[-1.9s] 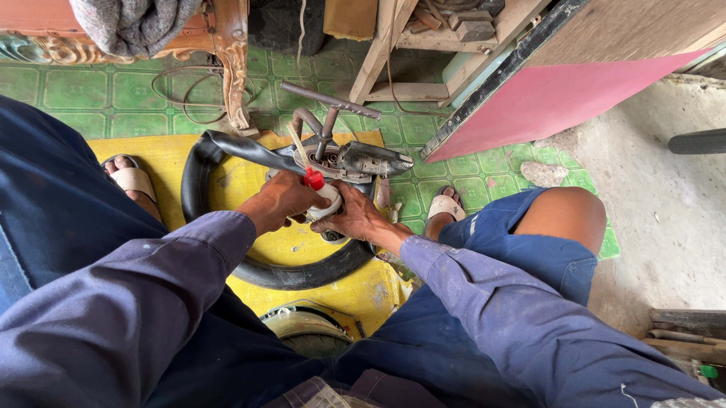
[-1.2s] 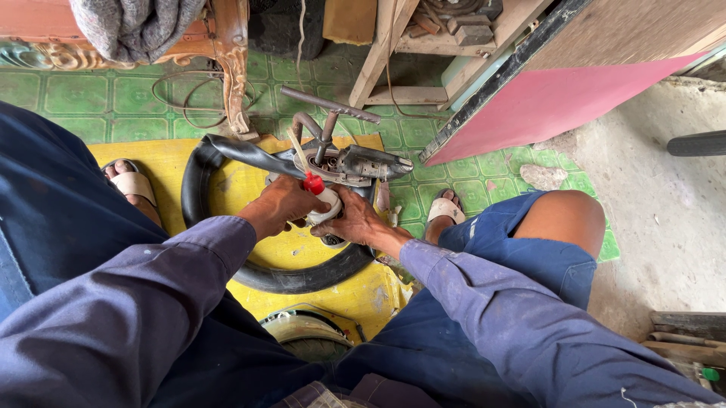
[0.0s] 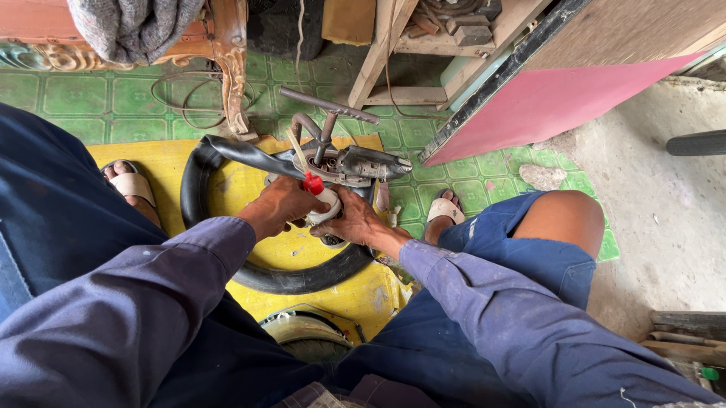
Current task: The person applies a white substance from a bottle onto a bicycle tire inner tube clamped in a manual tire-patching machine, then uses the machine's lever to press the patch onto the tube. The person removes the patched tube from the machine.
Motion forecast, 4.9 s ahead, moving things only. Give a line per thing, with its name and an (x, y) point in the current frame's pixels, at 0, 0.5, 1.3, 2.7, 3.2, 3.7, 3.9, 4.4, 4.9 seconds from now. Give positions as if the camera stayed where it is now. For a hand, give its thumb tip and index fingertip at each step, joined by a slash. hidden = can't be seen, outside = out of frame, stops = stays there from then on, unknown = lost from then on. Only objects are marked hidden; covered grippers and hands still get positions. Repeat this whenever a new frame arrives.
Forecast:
left hand: (328, 210)/(317, 203) (328, 210)/(317, 201) (329, 211)/(319, 203) (329, 209)/(317, 203) (332, 189)/(319, 201) stops

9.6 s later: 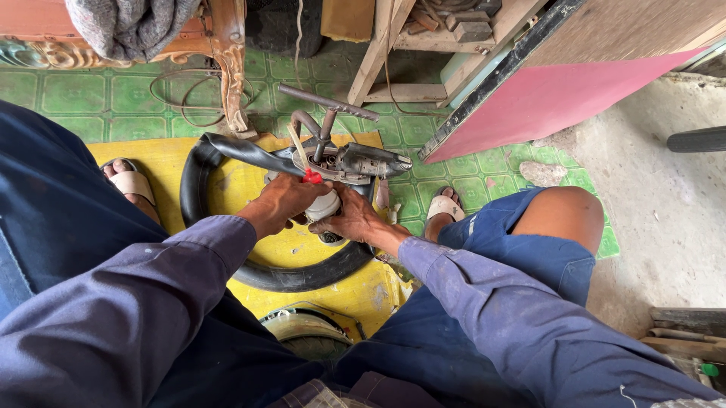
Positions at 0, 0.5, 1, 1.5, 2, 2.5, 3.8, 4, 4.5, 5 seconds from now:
white squeeze bottle with red cap and nozzle tube: (322, 203) (323, 203) (323, 203) (323, 203) (323, 203) (323, 204) (342, 229) (339, 227) stops
right hand: (312, 232)/(320, 190) (313, 231)/(322, 189) (310, 231)/(317, 189) (311, 230)/(320, 190) (311, 231)/(320, 189) (309, 232)/(321, 192) (329, 232)/(344, 230) (323, 228)/(339, 226) (318, 219)/(330, 221) (318, 219)/(334, 219)

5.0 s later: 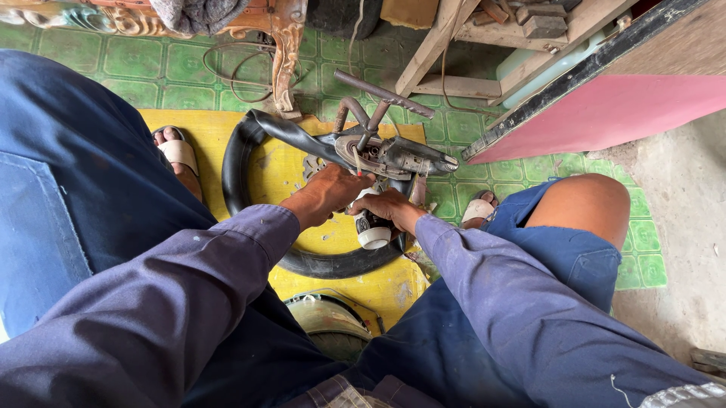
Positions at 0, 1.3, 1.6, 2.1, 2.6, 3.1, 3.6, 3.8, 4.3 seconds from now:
white squeeze bottle with red cap and nozzle tube: (371, 220) (374, 225) (382, 226) (383, 220) (385, 224) (365, 188) (355, 190) (354, 194) (339, 196)
left hand: (373, 175)/(355, 204) (374, 177)/(362, 200) (375, 180)/(363, 197) (374, 183)/(361, 200) (376, 185)/(361, 198) (373, 181)/(362, 187) (366, 186)/(353, 176) (369, 187)/(355, 169) (356, 189)/(346, 169)
right hand: (352, 212)/(366, 213) (358, 224)/(372, 224) (365, 224)/(380, 226) (366, 214)/(379, 217) (372, 227)/(381, 222) (353, 216)/(369, 181) (343, 219)/(352, 179) (341, 219)/(349, 179) (360, 183)/(365, 161)

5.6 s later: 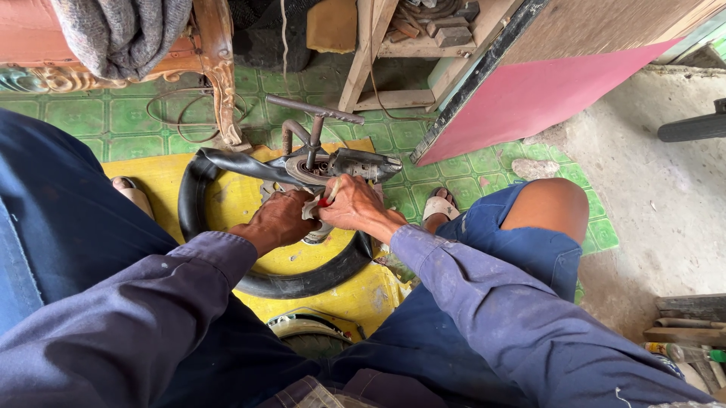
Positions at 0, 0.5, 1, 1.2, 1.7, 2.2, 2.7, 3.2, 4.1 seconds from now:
left hand: (318, 227)/(309, 197) (319, 229)/(312, 200) (319, 231)/(314, 206) (318, 231)/(313, 208) (317, 234)/(314, 211) (317, 234)/(314, 209) (313, 238)/(311, 215) (310, 242)/(308, 217) (315, 235)/(311, 210)
right hand: (315, 213)/(334, 209) (314, 214)/(334, 209) (311, 217)/(332, 212) (310, 217)/(327, 211) (310, 219)/(329, 217) (314, 217)/(327, 214) (302, 219)/(321, 198) (309, 223)/(322, 217) (307, 222)/(322, 206)

